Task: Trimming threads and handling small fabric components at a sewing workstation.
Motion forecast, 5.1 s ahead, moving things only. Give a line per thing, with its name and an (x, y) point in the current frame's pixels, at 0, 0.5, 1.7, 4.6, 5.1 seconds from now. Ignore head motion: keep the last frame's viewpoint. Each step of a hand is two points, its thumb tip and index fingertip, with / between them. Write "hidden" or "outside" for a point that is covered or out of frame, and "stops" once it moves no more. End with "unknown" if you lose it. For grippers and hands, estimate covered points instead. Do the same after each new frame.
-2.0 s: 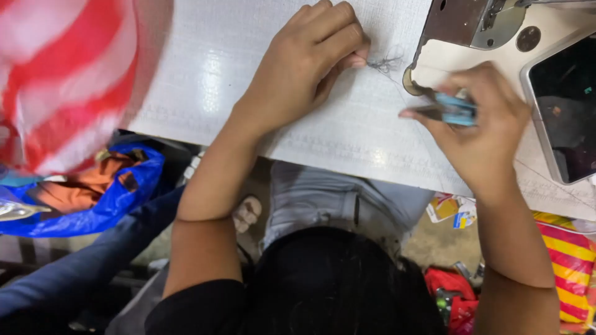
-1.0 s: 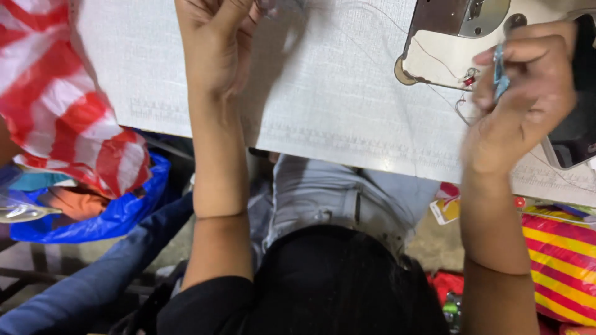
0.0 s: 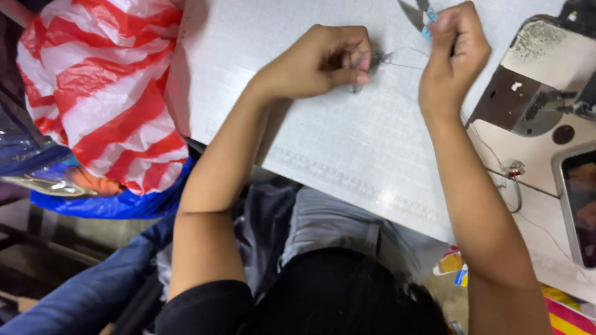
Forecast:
blue thread snips: (422, 19) (406, 45) (438, 41) hidden hidden
tangle of dark thread: (376, 61) (360, 60) (315, 44) hidden hidden
left hand: (372, 80)/(362, 70) (337, 61)/(338, 62) (318, 37)/(320, 38) (232, 166)/(213, 161) (386, 269)/(386, 262)
right hand: (455, 23)/(440, 39) (421, 17)/(436, 71) (459, 14)/(442, 53) unknown

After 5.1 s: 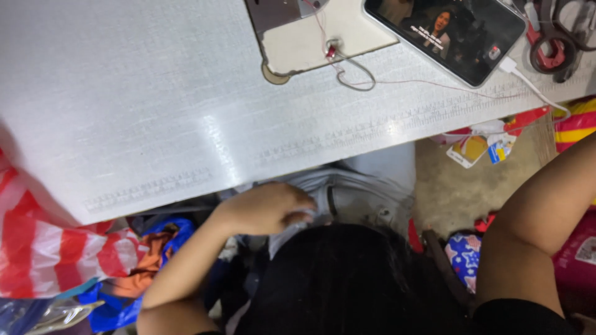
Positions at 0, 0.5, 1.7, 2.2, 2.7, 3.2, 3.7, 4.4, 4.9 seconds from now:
red thread bobbin on wire loop: (332, 51) (340, 68) (365, 184) (471, 122) (429, 134) (386, 116) (402, 114) (411, 130) (413, 136)
left hand: (307, 217)/(312, 209) (338, 57)/(327, 45) (369, 217)/(362, 135) (339, 238)/(357, 207) (433, 156)/(447, 121) (392, 129)/(393, 100) (408, 128)/(405, 100) (410, 144)/(417, 115) (410, 152)/(418, 122)

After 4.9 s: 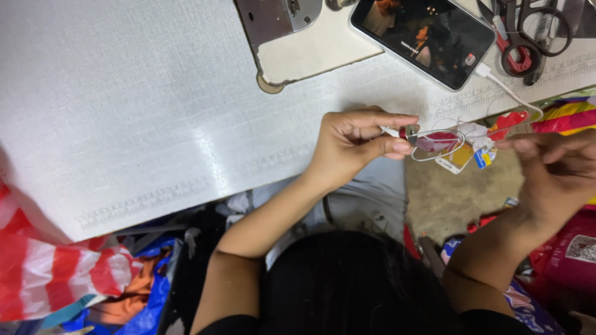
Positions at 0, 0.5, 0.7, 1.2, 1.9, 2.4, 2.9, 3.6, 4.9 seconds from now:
red thread bobbin on wire loop: (407, 134) (401, 138) (405, 140) (398, 138) (400, 135) (396, 140) (391, 146) (382, 142) (383, 147)
left hand: (406, 147)/(411, 119) (399, 151)/(407, 126) (405, 152)/(413, 127) (397, 148)/(402, 123) (396, 142)/(404, 123) (395, 146)/(402, 127) (383, 153)/(393, 135) (376, 151)/(383, 133) (379, 155)/(387, 138)
right hand: (517, 137)/(546, 161) (557, 123)/(591, 143) (436, 160)/(481, 104) (409, 155)/(414, 145) (405, 145)/(432, 144) (405, 132)/(425, 141) (399, 129)/(424, 127) (509, 77)/(516, 83) (413, 119)/(423, 114)

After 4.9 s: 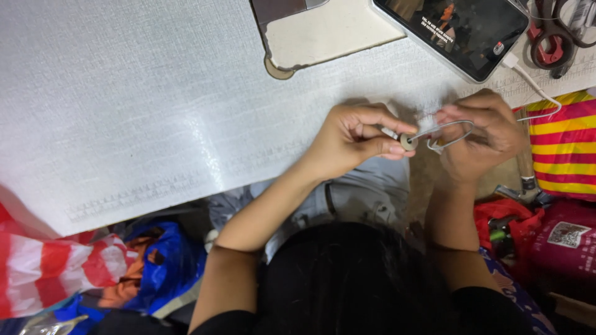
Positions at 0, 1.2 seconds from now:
red thread bobbin on wire loop: (408, 141) (537, 134)
left hand: (403, 150)/(413, 131) (543, 141)/(566, 120)
right hand: (438, 111)/(449, 106) (566, 146)/(568, 141)

